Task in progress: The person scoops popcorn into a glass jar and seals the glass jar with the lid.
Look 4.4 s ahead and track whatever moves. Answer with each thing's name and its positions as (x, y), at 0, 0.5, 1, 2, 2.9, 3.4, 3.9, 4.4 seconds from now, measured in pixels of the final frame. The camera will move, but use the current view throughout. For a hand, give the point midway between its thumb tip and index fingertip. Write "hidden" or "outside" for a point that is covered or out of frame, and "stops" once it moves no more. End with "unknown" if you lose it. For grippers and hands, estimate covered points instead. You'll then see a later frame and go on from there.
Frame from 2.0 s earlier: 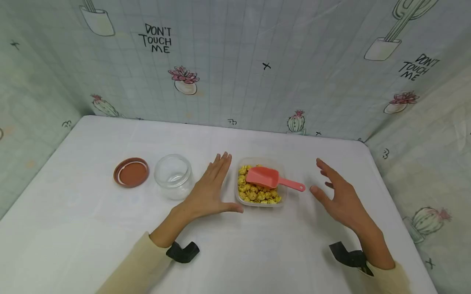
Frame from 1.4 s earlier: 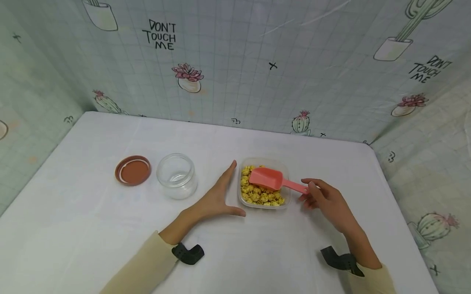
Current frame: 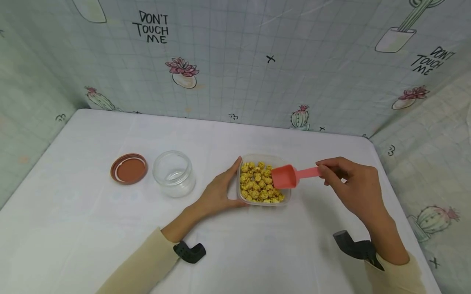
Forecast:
pink plastic scoop: (291, 176) (295, 175) (289, 173) (283, 180) (277, 189) (277, 188) (278, 185) (282, 183)
right hand: (319, 168) (312, 164) (295, 165) (303, 170) (301, 188) (301, 188) (303, 187) (311, 185)

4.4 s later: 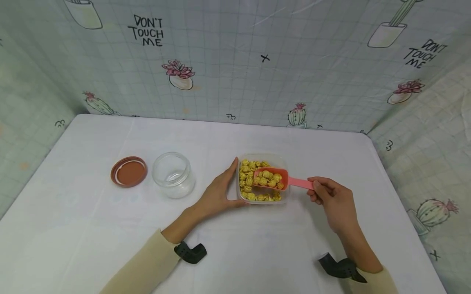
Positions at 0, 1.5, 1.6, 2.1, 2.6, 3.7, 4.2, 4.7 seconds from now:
pink plastic scoop: (280, 180) (258, 171) (254, 169) (230, 161) (206, 156) (199, 153) (198, 153) (195, 151)
left hand: (241, 181) (154, 173) (156, 175) (169, 176) (168, 177) unknown
right hand: (309, 182) (291, 169) (286, 168) (262, 157) (239, 150) (226, 140) (223, 135) (217, 130)

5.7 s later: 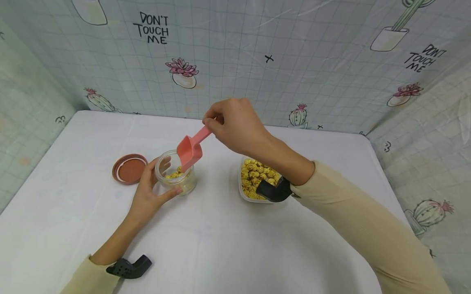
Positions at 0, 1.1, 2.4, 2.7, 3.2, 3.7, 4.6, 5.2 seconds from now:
pink plastic scoop: (194, 147) (212, 151) (288, 170) (289, 168) (289, 166) (280, 172) (277, 179) (271, 183)
left hand: (171, 175) (165, 175) (221, 205) (233, 190) (242, 188) (243, 186) stops
right hand: (204, 122) (242, 140) (314, 160) (308, 156) (304, 153) (300, 161) (300, 176) (294, 185)

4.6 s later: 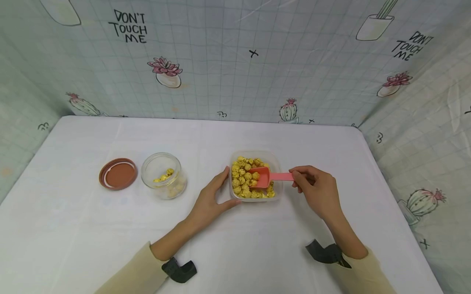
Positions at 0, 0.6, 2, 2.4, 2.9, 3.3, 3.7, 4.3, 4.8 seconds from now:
pink plastic scoop: (266, 177) (261, 181) (264, 178) (264, 177) (259, 176) (263, 176) (264, 174) (265, 172) (252, 166)
right hand: (290, 173) (284, 182) (287, 181) (289, 177) (282, 174) (287, 177) (291, 178) (292, 174) (282, 167)

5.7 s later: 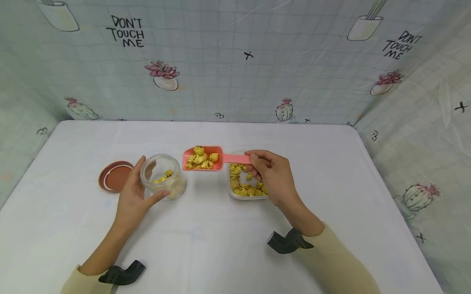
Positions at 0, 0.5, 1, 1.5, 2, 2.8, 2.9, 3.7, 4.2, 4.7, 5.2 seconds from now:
pink plastic scoop: (213, 158) (197, 160) (192, 161) (193, 159) (190, 156) (186, 150) (186, 149) (186, 150) (196, 150) (230, 156) (263, 167)
left hand: (155, 175) (156, 178) (156, 178) (156, 179) (155, 178) (155, 177) (155, 177) (154, 178) (153, 178) (145, 190) (141, 207)
right hand: (247, 156) (231, 154) (224, 154) (224, 151) (219, 145) (207, 132) (205, 130) (205, 131) (220, 133) (258, 142) (288, 151)

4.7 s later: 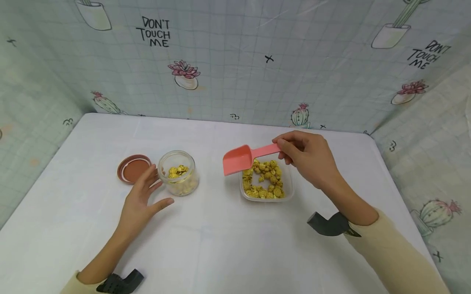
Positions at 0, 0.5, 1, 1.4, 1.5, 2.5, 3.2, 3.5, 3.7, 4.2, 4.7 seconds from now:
pink plastic scoop: (247, 157) (278, 169) (285, 167) (287, 170) (288, 171) (285, 171) (284, 176) (283, 179) (283, 180) (279, 183) (272, 187)
left hand: (162, 184) (159, 200) (200, 206) (220, 203) (222, 203) (243, 190) (244, 183) stops
right hand: (275, 144) (305, 155) (303, 153) (301, 153) (300, 153) (292, 155) (295, 158) (301, 159) (305, 163) (306, 174) (299, 185)

